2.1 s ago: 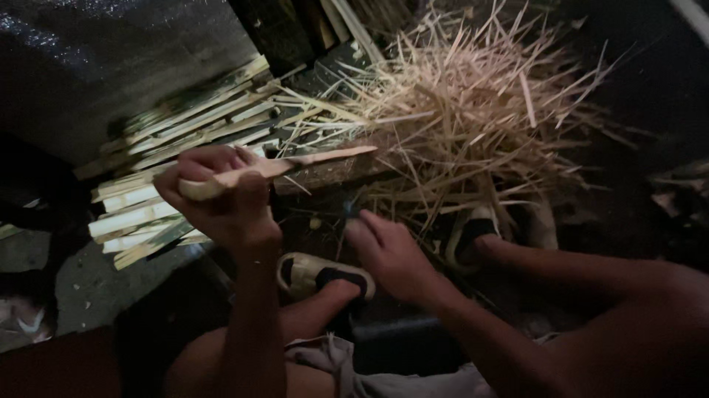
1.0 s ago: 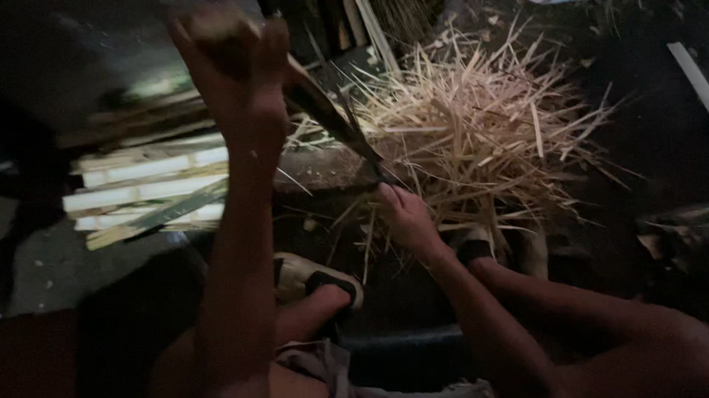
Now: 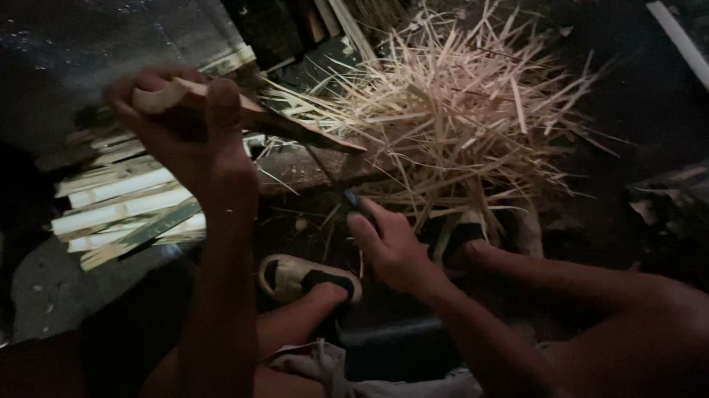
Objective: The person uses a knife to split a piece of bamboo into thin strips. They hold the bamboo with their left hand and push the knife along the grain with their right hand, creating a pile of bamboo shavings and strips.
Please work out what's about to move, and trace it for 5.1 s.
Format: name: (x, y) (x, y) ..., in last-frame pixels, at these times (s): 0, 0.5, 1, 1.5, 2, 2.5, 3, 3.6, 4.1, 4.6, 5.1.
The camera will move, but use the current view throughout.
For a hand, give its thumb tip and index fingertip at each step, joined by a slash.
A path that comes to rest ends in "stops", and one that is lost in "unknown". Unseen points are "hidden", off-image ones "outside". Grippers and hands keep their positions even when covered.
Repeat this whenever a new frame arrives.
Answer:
long knife with dark handle: (323, 169) (356, 168) (380, 182) (435, 169) (413, 196) (372, 199) (325, 163) (343, 168) (342, 175) (335, 170) (330, 177)
split bamboo slat with dark skin: (266, 119) (250, 109) (230, 134) (277, 215) (257, 129) (223, 162) (212, 169) (200, 161) (216, 171) (223, 169) (219, 163)
left hand: (226, 88)/(176, 89) (189, 85)/(109, 65) (145, 96)/(100, 84) (330, 176)/(346, 179) (285, 146)/(278, 124) (161, 166)/(137, 129) (96, 143)/(137, 170) (98, 140)/(128, 155) (97, 158)/(158, 170) (106, 141)/(149, 165) (110, 141)/(154, 167)
right hand: (362, 224)/(355, 220) (368, 194)/(367, 196) (388, 207)/(394, 215) (428, 205)/(420, 225) (420, 221)/(423, 241) (380, 228)/(386, 240) (346, 214)/(356, 231) (359, 215)/(370, 221) (349, 207)/(357, 217) (352, 205)/(354, 214) (355, 220)/(359, 227)

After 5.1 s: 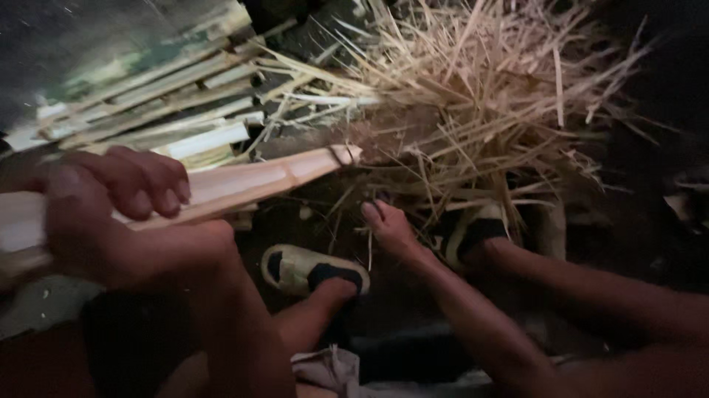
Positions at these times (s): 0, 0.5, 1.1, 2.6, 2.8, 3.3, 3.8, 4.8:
long knife with dark handle: (341, 160) (307, 161) (348, 150) (279, 209) (289, 168) (159, 166) (246, 203) (283, 187)
split bamboo slat with dark skin: (216, 189) (222, 185) (213, 194) (203, 209) (201, 218) (199, 193) (210, 204) (223, 189)
left hand: (70, 181)/(135, 204) (89, 171)/(132, 187) (134, 181)/(113, 201) (93, 198)/(118, 213) (101, 217)/(136, 230) (60, 200)/(104, 212) (56, 199)/(102, 194) (8, 238)/(105, 209)
right hand: (369, 208)/(373, 213) (351, 215)/(348, 218) (365, 193)/(370, 198) (328, 256)/(327, 248) (321, 226)/(334, 236) (309, 260)/(318, 252) (331, 255)/(338, 254) (332, 244)/(337, 235)

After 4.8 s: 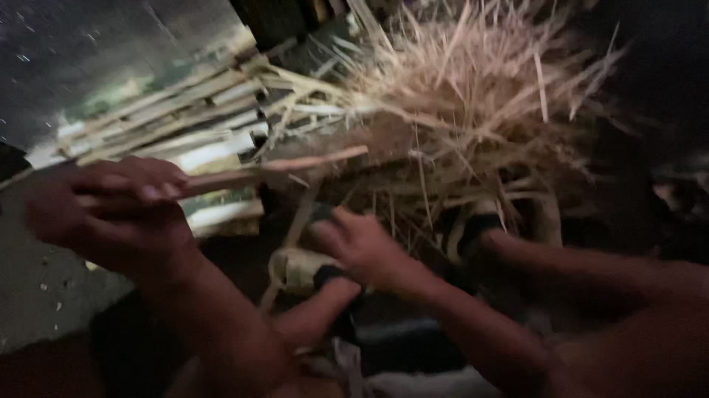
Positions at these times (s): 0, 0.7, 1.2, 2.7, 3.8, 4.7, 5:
long knife with dark handle: (282, 186) (348, 167) (332, 184) (374, 159) (221, 158) (298, 177) (331, 171)
split bamboo slat with dark skin: (227, 179) (211, 194) (208, 194) (192, 180) (211, 170) (193, 169) (191, 172)
left hand: (46, 216)/(124, 197) outside/(61, 220) (2, 256)/(51, 227) (14, 215)/(34, 180) (138, 163)/(130, 168) (59, 189)/(76, 189) (29, 193)/(66, 196)
right hand: (330, 237)/(335, 230) (367, 188)/(374, 197) (352, 198)/(359, 198) (398, 192)/(404, 198) (342, 242)/(344, 239) (354, 220)/(365, 223) (355, 198)/(370, 208)

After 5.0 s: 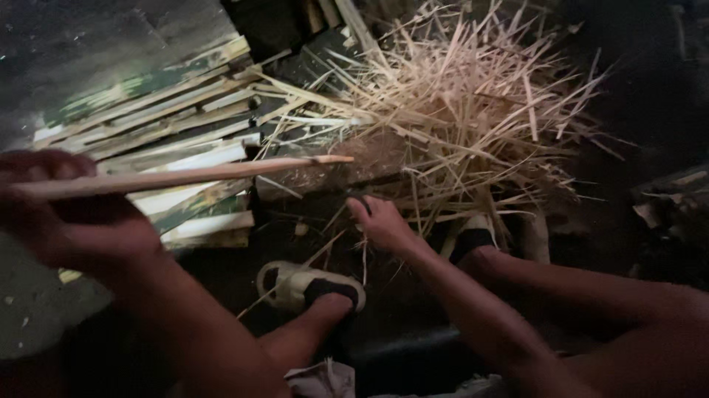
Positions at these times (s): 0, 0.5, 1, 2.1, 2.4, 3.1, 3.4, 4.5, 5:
long knife with dark handle: (327, 177) (326, 187) (298, 173) (321, 161) (264, 174) (375, 162) (292, 166) (354, 165) (339, 148)
split bamboo slat with dark skin: (188, 176) (185, 182) (224, 169) (215, 158) (197, 162) (183, 176) (192, 164) (200, 177) (203, 161)
left hand: (10, 195)/(50, 198) (28, 191)/(47, 193) (175, 166)/(151, 169) (131, 165)/(71, 165) (91, 174)/(32, 169) (47, 170)/(42, 177) (106, 151)/(60, 153) (82, 155)/(40, 161) (83, 136)/(11, 149)
right hand: (350, 206)/(364, 216) (360, 216)/(366, 220) (362, 243)/(365, 250) (348, 219)/(352, 211) (348, 233)/(356, 236) (392, 190)/(400, 196) (352, 231)/(356, 224) (376, 193)/(379, 202) (389, 209)/(390, 210)

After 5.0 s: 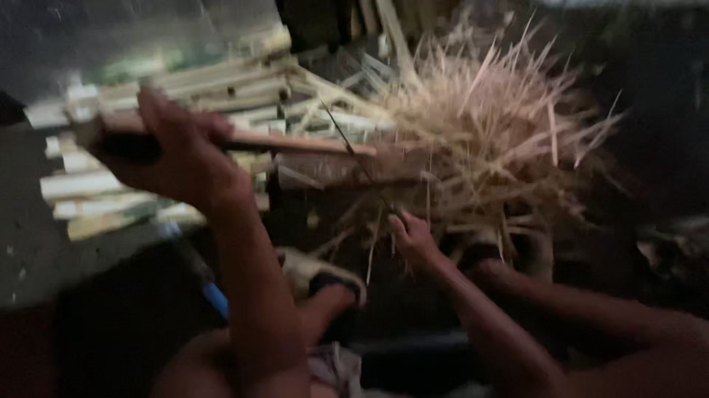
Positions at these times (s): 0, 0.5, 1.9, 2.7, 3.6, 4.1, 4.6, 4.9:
long knife with dark handle: (357, 157) (381, 188) (415, 204) (346, 176) (288, 212) (342, 229) (320, 196) (351, 213)
split bamboo slat with dark skin: (244, 140) (189, 149) hidden hidden hidden hidden hidden hidden
wide pale split bamboo slat: hidden hidden (152, 124) (133, 91) (362, 253) (367, 250) (354, 243) (349, 248)
left hand: (151, 99)/(85, 101) (276, 140)/(262, 145) (272, 101)/(270, 89) outside/(18, 4) (306, 270)/(284, 269) (302, 263)/(280, 273) (290, 270)/(274, 276) (286, 264)/(269, 273)
right hand: (396, 222)/(396, 223) (401, 231)/(402, 239) (407, 257)/(407, 271) (362, 220)/(371, 226) (379, 327)/(391, 306) (379, 311)/(385, 294) (375, 291)/(386, 268) (375, 274)/(381, 255)

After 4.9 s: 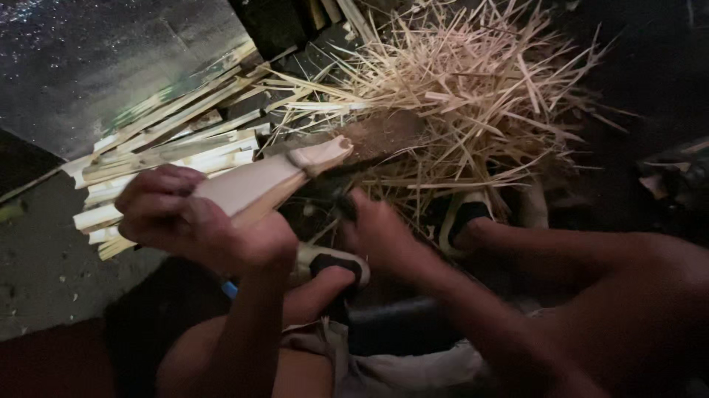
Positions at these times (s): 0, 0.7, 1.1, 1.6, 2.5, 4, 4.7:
long knife with dark handle: (305, 168) (269, 203) (277, 194) (336, 150) (370, 174) (280, 139) (282, 144)
wide pale split bamboo slat: (266, 182) (258, 176) (248, 172) (211, 167) (206, 163) (297, 175) (292, 178)
left hand: (204, 205)/(183, 212) (174, 200)/(156, 203) (135, 202)/(127, 193) (57, 190)/(49, 182) (52, 184)/(45, 173) (237, 221)/(195, 230) (209, 226)/(183, 234)
right hand: (339, 221)/(344, 204) (337, 243)/(338, 215) (332, 238)/(340, 215) (360, 203)/(370, 193) (390, 209)/(396, 197) (337, 219)/(347, 197) (333, 231)/(338, 202)

